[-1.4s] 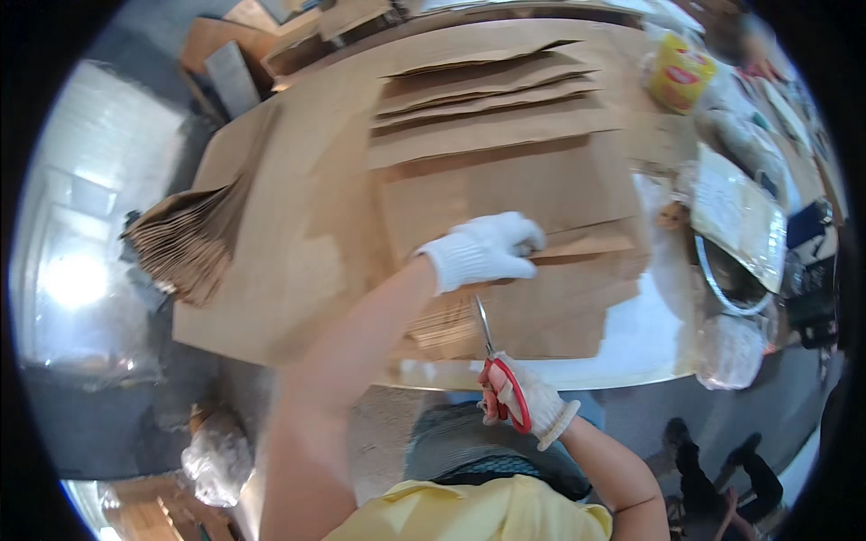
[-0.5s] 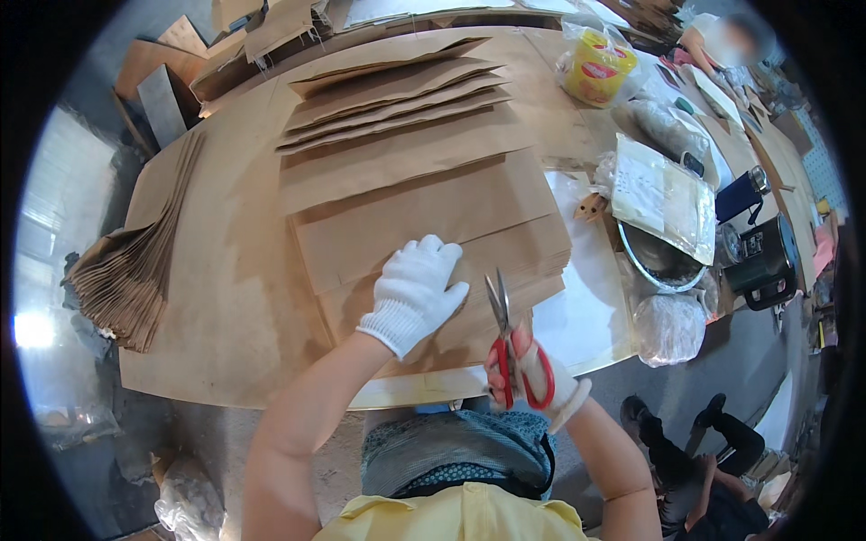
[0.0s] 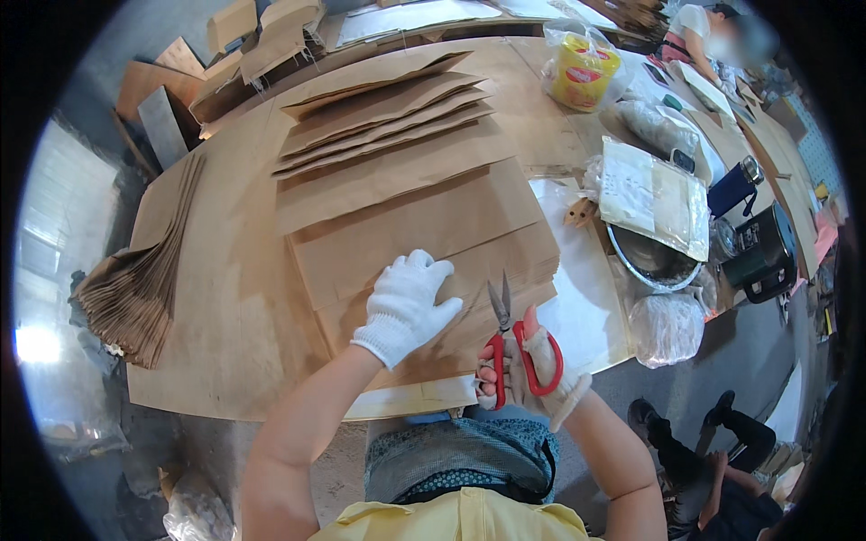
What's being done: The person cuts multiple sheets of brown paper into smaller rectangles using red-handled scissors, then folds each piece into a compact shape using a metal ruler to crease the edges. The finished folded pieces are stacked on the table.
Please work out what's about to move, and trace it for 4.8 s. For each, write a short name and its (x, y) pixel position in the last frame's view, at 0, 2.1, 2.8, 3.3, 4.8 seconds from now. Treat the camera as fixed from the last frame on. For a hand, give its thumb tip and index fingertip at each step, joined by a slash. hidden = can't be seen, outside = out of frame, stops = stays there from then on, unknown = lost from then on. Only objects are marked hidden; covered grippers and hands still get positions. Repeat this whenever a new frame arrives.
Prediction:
red-handled scissors: (510, 338) (526, 331) (447, 370) (500, 357) (500, 357)
brown paper bag: (419, 237) (397, 198) hidden hidden hidden
brown paper bag: hidden (422, 246) (419, 209) (398, 196) hidden
brown paper bag: hidden hidden hidden (422, 246) (401, 203)
left hand: (455, 303)/(443, 268) (436, 291)/(438, 272) (404, 231)/(411, 224) (443, 298)/(439, 275) (449, 300)/(444, 280)
right hand: (538, 296)/(479, 357) (523, 320)/(513, 354) (439, 364)/(438, 395) (512, 331)/(491, 377) (513, 331)/(486, 383)

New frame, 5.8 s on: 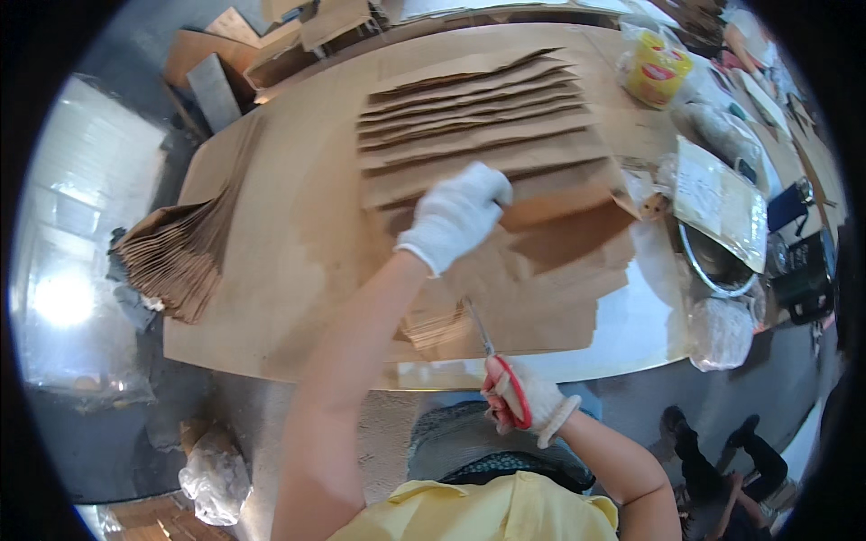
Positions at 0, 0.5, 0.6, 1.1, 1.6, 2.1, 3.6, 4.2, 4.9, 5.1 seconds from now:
red-handled scissors: (492, 362) (571, 335) (586, 346) (499, 369) (533, 351) (573, 350) (568, 333) (474, 374) (569, 341) (570, 334)
brown paper bag: (503, 192) (490, 174) (490, 174) hidden hidden hidden hidden hidden hidden hidden
brown paper bag: hidden (507, 226) (509, 224) (506, 224) (512, 187) (489, 173) hidden hidden hidden hidden
brown paper bag: hidden hidden hidden hidden hidden (508, 225) (493, 182) hidden hidden hidden
brown paper bag: hidden hidden hidden hidden hidden hidden (507, 230) (502, 224) (489, 173) hidden
left hand: (494, 208)/(500, 198) (521, 280)/(521, 258) (517, 276)/(518, 257) (516, 275)/(524, 257) (483, 194)/(494, 187) (521, 285)/(518, 258) (522, 282)/(520, 263) (514, 278)/(519, 260) (509, 259)/(516, 249) (525, 285)/(526, 260)
right hand: (488, 354)/(486, 384) (588, 315)/(551, 361) (600, 321)/(572, 363) (496, 361)/(489, 386) (525, 347)/(512, 380) (587, 326)/(558, 369) (591, 311)/(548, 363) (465, 381)/(465, 397) (594, 311)/(540, 361) (591, 312)/(549, 360)

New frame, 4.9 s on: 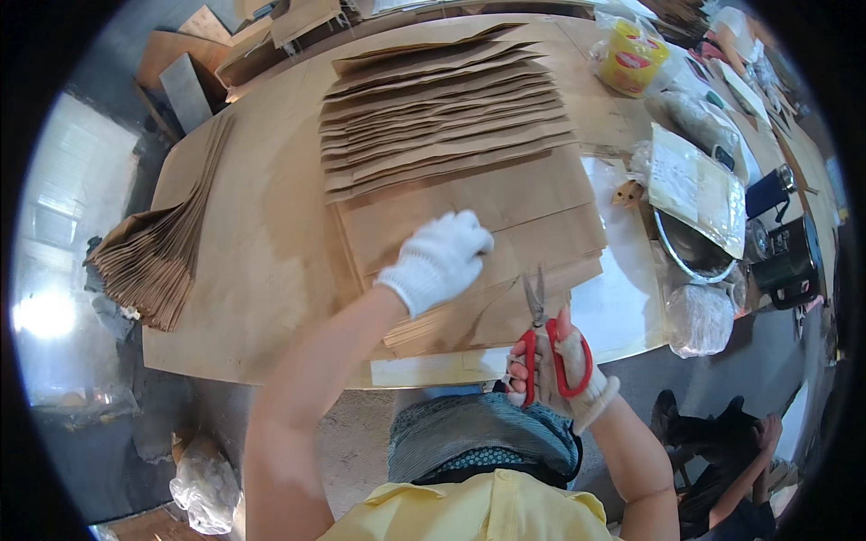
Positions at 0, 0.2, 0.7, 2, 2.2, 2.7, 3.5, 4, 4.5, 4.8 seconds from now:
red-handled scissors: (541, 331) (542, 324) (553, 324) (589, 303) (571, 314) (435, 354) (535, 336) (563, 316) (552, 335) (594, 290)
brown paper bag: hidden hidden hidden (475, 214) (474, 212) (469, 210) (444, 157) hidden hidden hidden
brown paper bag: hidden hidden hidden hidden hidden hidden hidden (468, 197) (477, 176) (489, 180)
left hand: (477, 251)/(483, 240) (494, 277)/(494, 252) (486, 270)/(489, 247) (483, 269)/(482, 250) (485, 270)/(484, 249) (483, 256)/(486, 237) (468, 224)/(470, 205) (501, 282)/(495, 267) (494, 262)/(490, 243) (488, 261)/(488, 244)
right hand: (566, 301)/(512, 354) (563, 301)/(522, 352) (552, 317)/(540, 343) (591, 291)/(572, 329) (568, 307)/(556, 337) (423, 356)/(431, 379) (525, 343)/(523, 359) (582, 297)/(540, 336) (573, 308)/(543, 351) (591, 281)/(579, 312)

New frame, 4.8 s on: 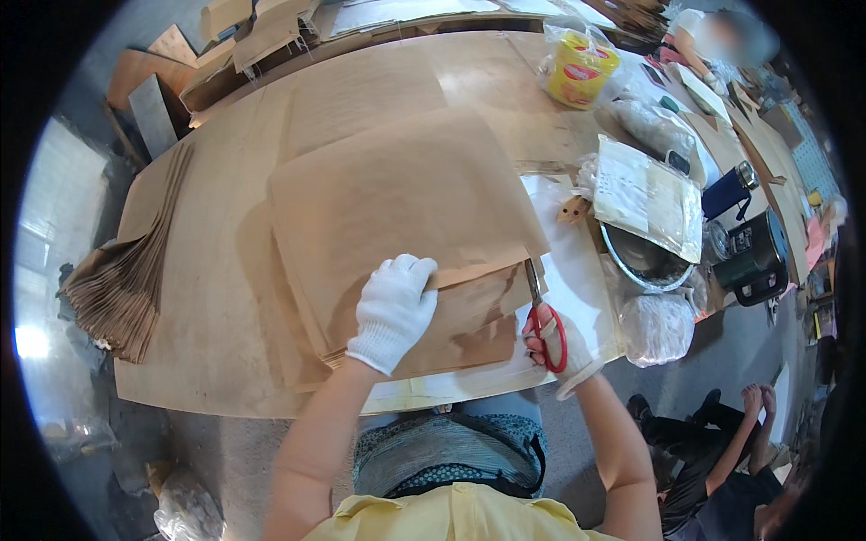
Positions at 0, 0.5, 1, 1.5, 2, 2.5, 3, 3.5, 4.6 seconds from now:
red-handled scissors: (539, 308) (386, 375) (467, 353) (530, 317) (370, 383) (477, 355) (517, 346) (504, 360) (479, 358)
brown paper bag: (406, 216) (355, 224) (362, 189) stops
brown paper bag: hidden hidden (432, 271) (439, 277) (437, 272) (399, 232) stops
brown paper bag: hidden hidden hidden hidden hidden (436, 277) (443, 278) (450, 273) (407, 241)
left hand: (427, 288)/(426, 271) (428, 292)/(431, 266) (415, 304)/(416, 283) (413, 306)/(414, 283) (416, 298)/(417, 276) (414, 302)/(419, 287) (427, 316)/(430, 286) (423, 305)/(425, 278) (404, 281)/(414, 272)
right hand: (535, 300)/(525, 332) (374, 382)/(385, 400) (487, 322)/(445, 375) (528, 311)/(516, 345) (354, 390)/(370, 404) (497, 326)/(456, 380) (528, 327)/(492, 374) (507, 342)/(493, 383) (502, 337)/(457, 385)

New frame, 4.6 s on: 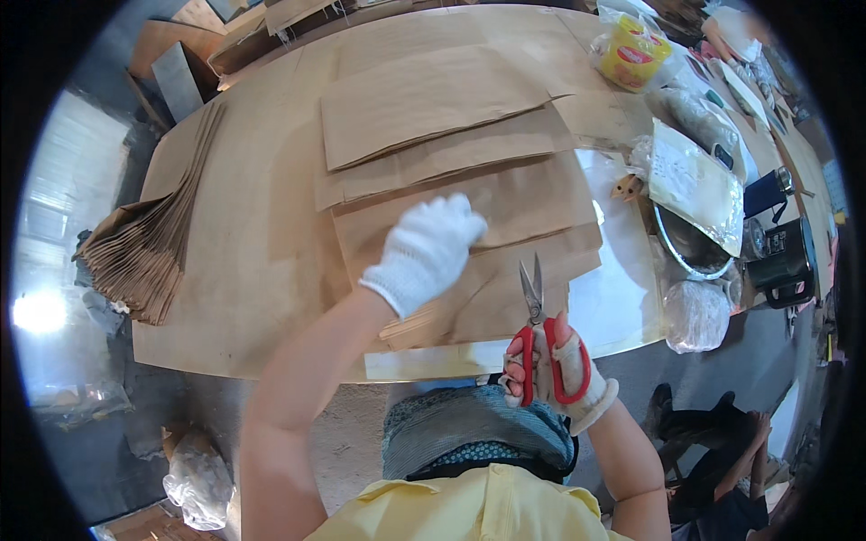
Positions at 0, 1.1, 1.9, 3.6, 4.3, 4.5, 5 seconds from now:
red-handled scissors: (539, 327) (582, 304) (521, 335) (536, 319) (501, 345) (424, 358) (535, 336)
brown paper bag: (487, 270) (504, 251) (486, 192) (453, 165) hidden hidden hidden
brown paper bag: hidden hidden hidden (488, 243) (495, 239) (491, 240) (479, 198)
left hand: (463, 242)/(473, 234) (483, 267)/(482, 251) (463, 205)/(472, 205) (486, 266)/(489, 247) (485, 265)/(487, 242) (488, 266)/(492, 245) (464, 221)/(475, 215)
right hand: (565, 307)/(511, 354) (580, 296)/(564, 327) (531, 322)/(496, 368) (565, 295)/(518, 346) (501, 347)/(492, 368) (410, 371)/(419, 387) (562, 306)/(508, 359)

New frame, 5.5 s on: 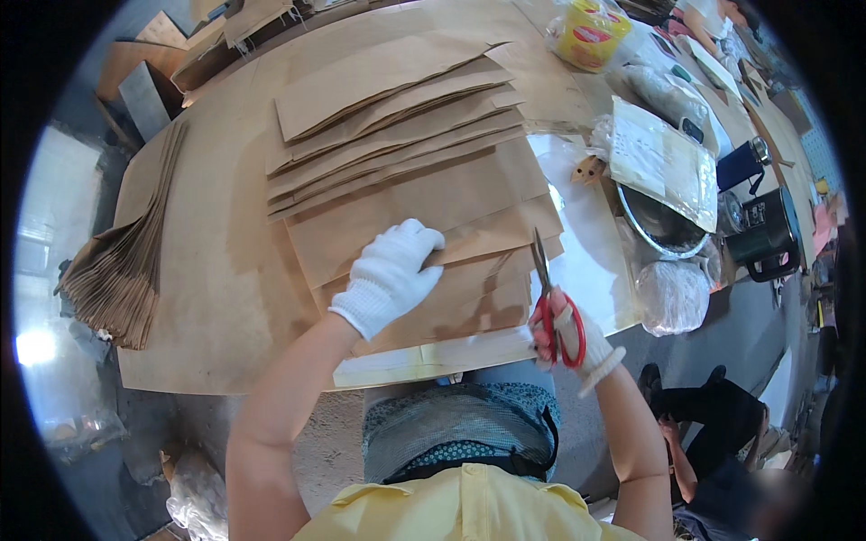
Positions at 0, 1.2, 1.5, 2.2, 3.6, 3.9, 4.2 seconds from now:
red-handled scissors: (548, 293) (437, 357) (412, 370) (465, 292) (386, 360) (433, 358) (491, 321)
brown paper bag: hidden (401, 186) (401, 186) (401, 186) (400, 185) (405, 163) (398, 168)
left hand: (433, 268)/(435, 247) (596, 401)/(644, 392) outside (482, 444)/(514, 419) (443, 257)/(439, 248) (403, 189)/(413, 182) (431, 261)/(434, 246)
right hand: (550, 286)/(531, 325) (411, 381)/(411, 391) (407, 369)/(404, 380) (463, 345)/(445, 355) (373, 370)/(387, 389) (425, 360)/(430, 387) (515, 292)/(468, 344)

